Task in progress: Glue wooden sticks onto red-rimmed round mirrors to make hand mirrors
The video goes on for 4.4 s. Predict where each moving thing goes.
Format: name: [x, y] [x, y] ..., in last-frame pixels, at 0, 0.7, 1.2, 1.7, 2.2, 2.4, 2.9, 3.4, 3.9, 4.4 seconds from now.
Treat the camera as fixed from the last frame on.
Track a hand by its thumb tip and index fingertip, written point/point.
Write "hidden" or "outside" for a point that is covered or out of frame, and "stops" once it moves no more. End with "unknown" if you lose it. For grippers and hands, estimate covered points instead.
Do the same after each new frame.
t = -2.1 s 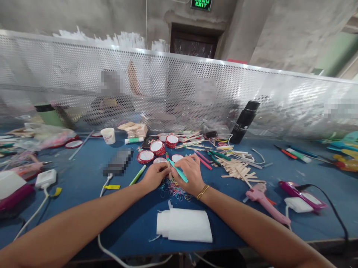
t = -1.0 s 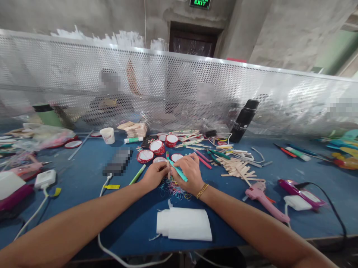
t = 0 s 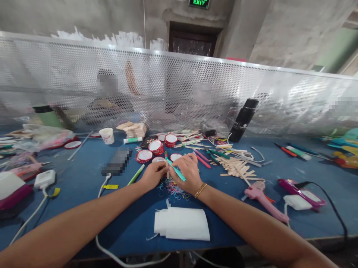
teal marker: [176, 170] [179, 170] [178, 170] [177, 171] [177, 170] [177, 171] [184, 163] [197, 149] [199, 144] [201, 140]
right hand: [171, 168]/[173, 169] [173, 168]/[175, 168] [172, 167]/[174, 168] [171, 168]/[174, 168] [172, 168]/[174, 169] [172, 168]/[173, 168] [179, 160]/[180, 161] [199, 149]/[197, 145] [205, 145]/[202, 144] [202, 144]/[201, 146]

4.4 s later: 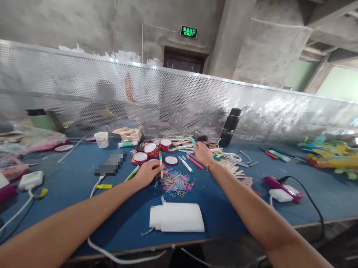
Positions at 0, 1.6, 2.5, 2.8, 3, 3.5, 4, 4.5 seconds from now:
teal marker: [194, 142] [192, 159] stops
pink marker: [194, 157] [194, 157] [194, 157] [194, 157] [197, 152] [188, 141] [177, 155] [175, 163]
right hand: [195, 145]/[194, 148] [193, 165]/[195, 167] [195, 157]/[199, 159] unknown

